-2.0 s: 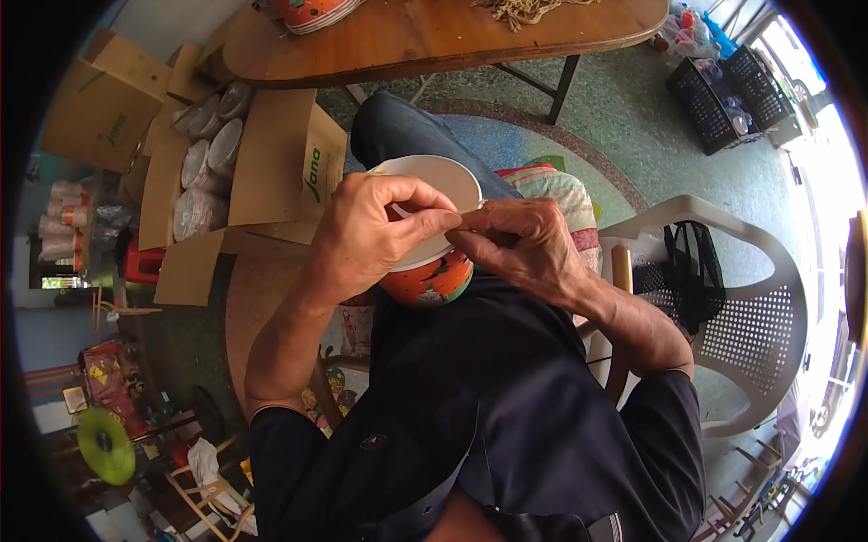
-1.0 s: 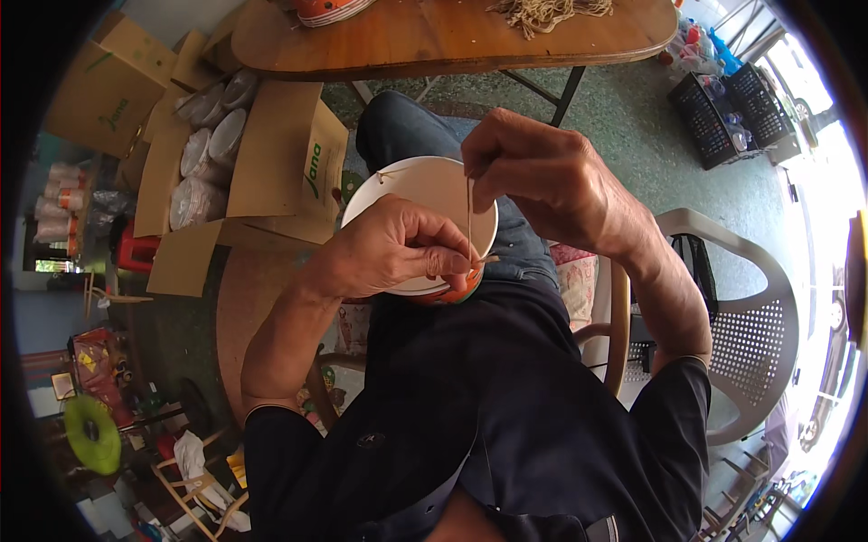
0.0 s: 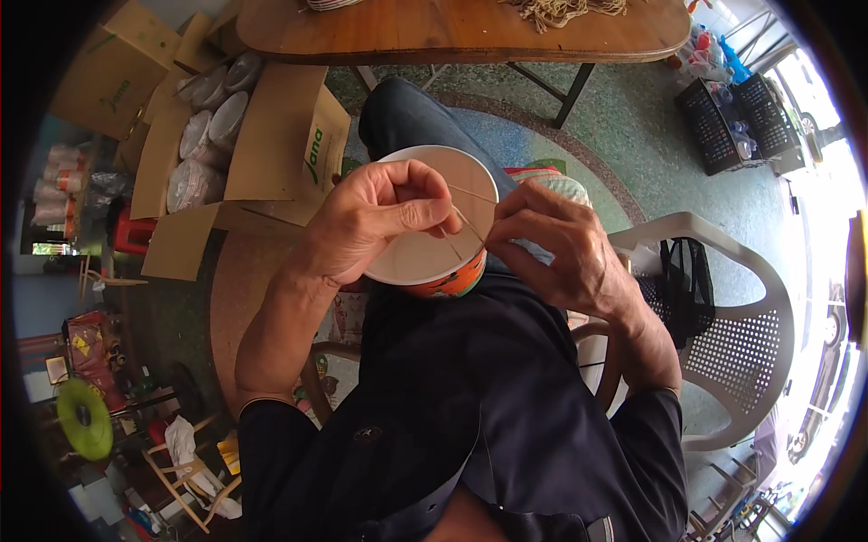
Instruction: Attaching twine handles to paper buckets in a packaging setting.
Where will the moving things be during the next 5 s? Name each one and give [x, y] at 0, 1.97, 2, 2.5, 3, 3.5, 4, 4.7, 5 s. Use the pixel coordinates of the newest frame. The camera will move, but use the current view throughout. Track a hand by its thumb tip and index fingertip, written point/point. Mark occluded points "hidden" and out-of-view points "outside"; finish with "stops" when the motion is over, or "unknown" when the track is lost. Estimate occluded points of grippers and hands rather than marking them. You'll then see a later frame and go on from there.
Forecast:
orange paper bucket: [429, 225] [433, 214] [433, 214] [435, 215] [437, 217] [436, 217] [434, 211] [472, 210] [437, 214]
piece of tan twine: [469, 222] [482, 216] [482, 216] [486, 207] [490, 212] [493, 215] [494, 193] [554, 232] [557, 143]
left hand: [443, 208]/[450, 200] [467, 223]/[467, 218] [467, 221]/[467, 217] [474, 230]/[472, 226] [482, 218]/[486, 222] [487, 226]/[484, 224] [478, 250]/[484, 229] [485, 284]/[480, 276] [410, 159]/[402, 163]
right hand: [501, 252]/[504, 239] [501, 247]/[495, 230] [502, 247]/[496, 230] [507, 239]/[503, 223] [503, 242]/[504, 226] [509, 235]/[505, 224] [532, 210]/[525, 223] [607, 169]/[611, 160] [600, 189]/[594, 133]

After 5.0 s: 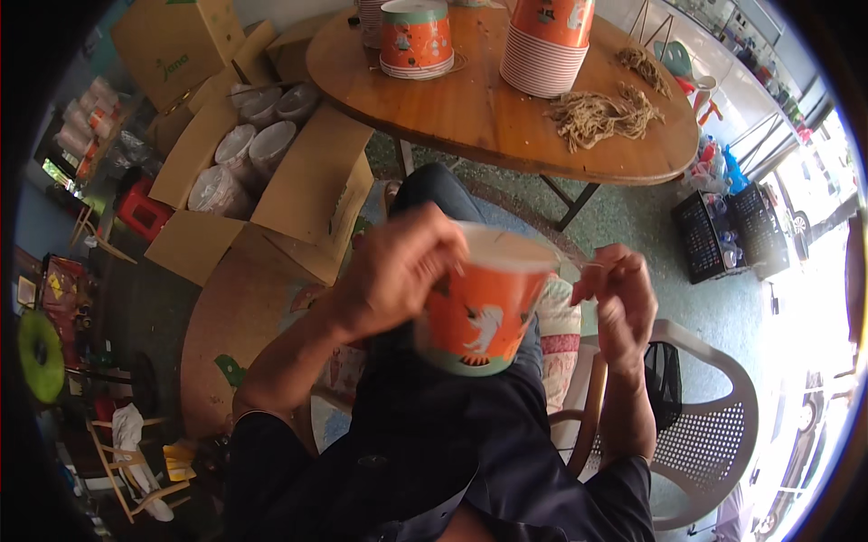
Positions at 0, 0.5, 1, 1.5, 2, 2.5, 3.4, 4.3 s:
orange paper bucket: [481, 301] [443, 72] [425, 13] [437, 39] [429, 43] stops
orange paper bucket: [553, 19] [553, 19] [553, 19] [552, 10] [546, 11] [548, 2] [495, 56] [478, 273]
piece of tan twine: [576, 264] [520, 141] [471, 63] stops
left hand: [463, 251]/[455, 252] [344, 60]/[348, 54] outside [444, 14]/[436, 4] [533, 50]/[508, 28] [536, 54]/[538, 40] [513, 51]/[513, 41] [483, 203]/[483, 204]
right hand: [598, 300]/[600, 255] [479, 65]/[504, 58] outside/[453, 11] outside outside outside [576, 91]/[563, 94] [619, 113]/[619, 112]

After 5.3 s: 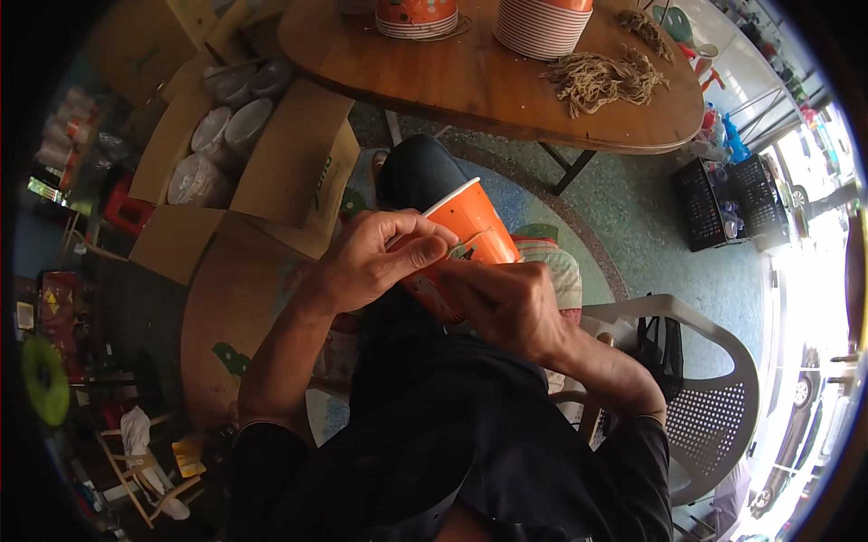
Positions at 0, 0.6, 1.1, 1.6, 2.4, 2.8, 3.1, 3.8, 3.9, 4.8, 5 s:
orange paper bucket: [458, 247] [463, 270] [462, 257] [469, 257] [450, 268] [443, 272] [445, 266] [448, 267] [448, 266] [442, 273] [442, 273]
piece of tan twine: [464, 244] [476, 218] [508, 222] [504, 219] [543, 184] [498, 269] [480, 281] [483, 288] stops
left hand: [446, 241]/[455, 237] [458, 246]/[465, 248] [471, 233]/[467, 235] [505, 218]/[498, 218] [436, 246]/[435, 226] [445, 273]/[430, 252] [454, 288]/[440, 269] [460, 297]/[448, 279] [461, 298]/[450, 280] [467, 288]/[489, 278] [469, 286]/[484, 285]
right hand: [461, 285]/[451, 269] [505, 216]/[496, 204] [544, 227]/[543, 191] [517, 225]/[513, 219] [557, 186]/[548, 189] [500, 289]/[500, 286] [496, 296]/[506, 299] [498, 300]/[507, 302] [498, 299]/[506, 298] [498, 310]/[502, 305] [496, 309]/[499, 304]

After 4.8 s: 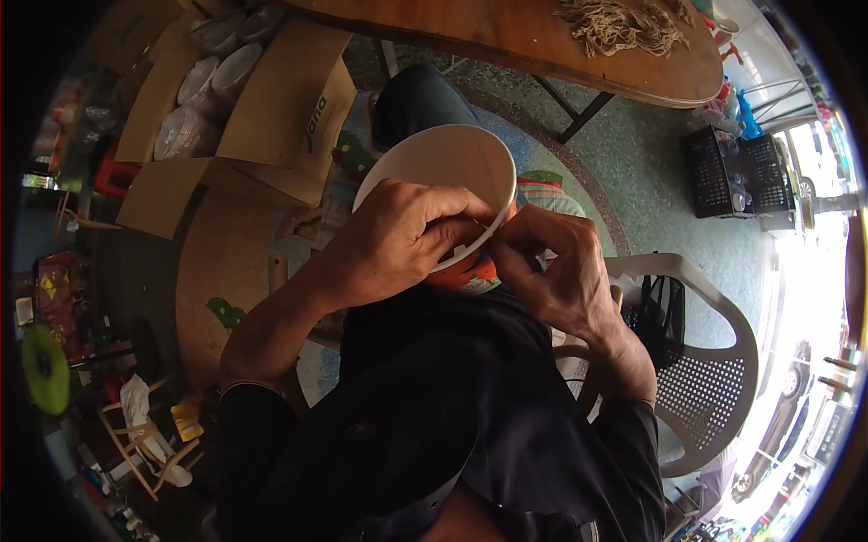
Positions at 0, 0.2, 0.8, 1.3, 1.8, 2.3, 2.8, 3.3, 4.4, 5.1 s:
orange paper bucket: [441, 206] [440, 205] [471, 218] [478, 216] [465, 217] [466, 217] [473, 218] [494, 225] stops
piece of tan twine: [488, 230] [494, 228] [512, 221] [530, 214] [511, 207] [529, 199] [534, 194] [479, 200] [483, 214] [458, 232]
left hand: [469, 223]/[495, 213] [472, 221]/[488, 220] [489, 176]/[487, 189] [523, 215]/[512, 222] [527, 183]/[508, 208] [532, 186]/[516, 210] [528, 186]/[512, 213] [456, 171]/[455, 167] [454, 209]/[448, 195] [440, 226]/[435, 223]
right hand: [504, 249]/[509, 245] [502, 248]/[505, 243] [511, 218]/[495, 170] [565, 205]/[556, 215] [525, 228]/[528, 188] [526, 219]/[535, 192] [529, 222]/[535, 203] [513, 237]/[530, 226] [513, 232]/[513, 211] [481, 252]/[492, 231]

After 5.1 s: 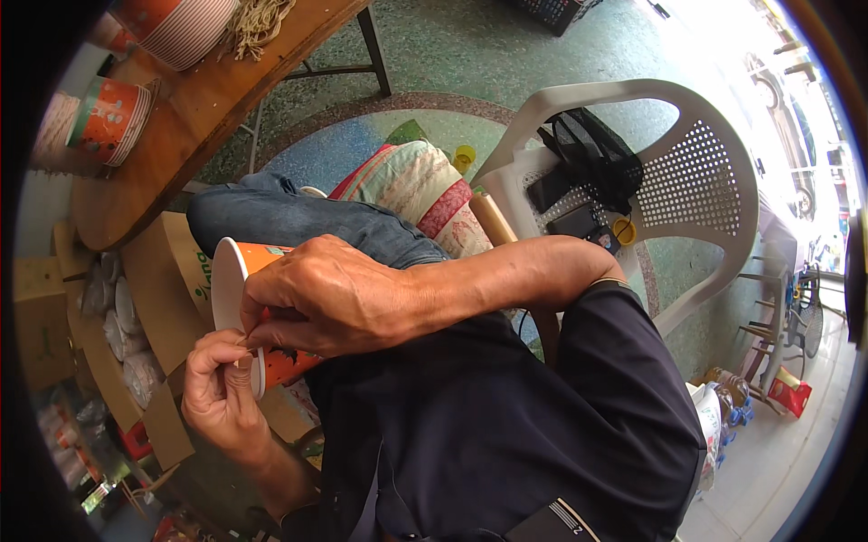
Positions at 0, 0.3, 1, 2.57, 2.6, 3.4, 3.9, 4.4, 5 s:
orange paper bucket: [269, 312] [254, 316] [241, 322] [241, 326] [241, 326] [244, 327] [246, 328] [247, 311] [300, 239]
piece of tan twine: [251, 346] [255, 341] [265, 330] [274, 315] [273, 316] [274, 320] [278, 315] [284, 242] [277, 233]
left hand: [246, 347]/[240, 350] [246, 348]/[248, 345] [252, 332]/[244, 331] [250, 323]/[260, 310] [248, 322]/[259, 309] [251, 322]/[254, 307] [273, 330]/[267, 313] [268, 334]/[256, 341] [294, 293]/[294, 270]
right hand: [271, 346]/[265, 323] [279, 334]/[267, 323] [297, 331]/[286, 321] [283, 337]/[260, 303] [281, 337]/[256, 301] [295, 304]/[277, 303] [300, 296]/[282, 294] [303, 178]/[296, 174] [249, 195]/[255, 174]

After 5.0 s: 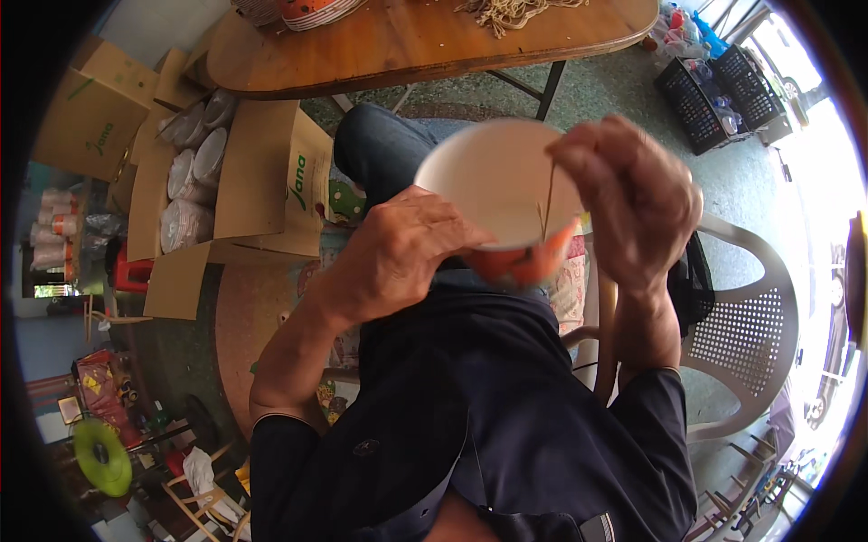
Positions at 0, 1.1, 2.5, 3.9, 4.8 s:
orange paper bucket: [502, 203] [377, 280] [362, 279] [382, 185] [414, 262]
piece of tan twine: [549, 192] [425, 180] [365, 197] [398, 84] [433, 198]
left hand: [460, 240]/[483, 223] [361, 238]/[348, 202] [341, 242]/[332, 242] [400, 239]/[402, 226] [395, 253]/[404, 195]
right hand: [554, 152]/[559, 141] [517, 113]/[496, 117] [573, 75]/[539, 73] [439, 186]/[427, 179] [446, 195]/[438, 194]

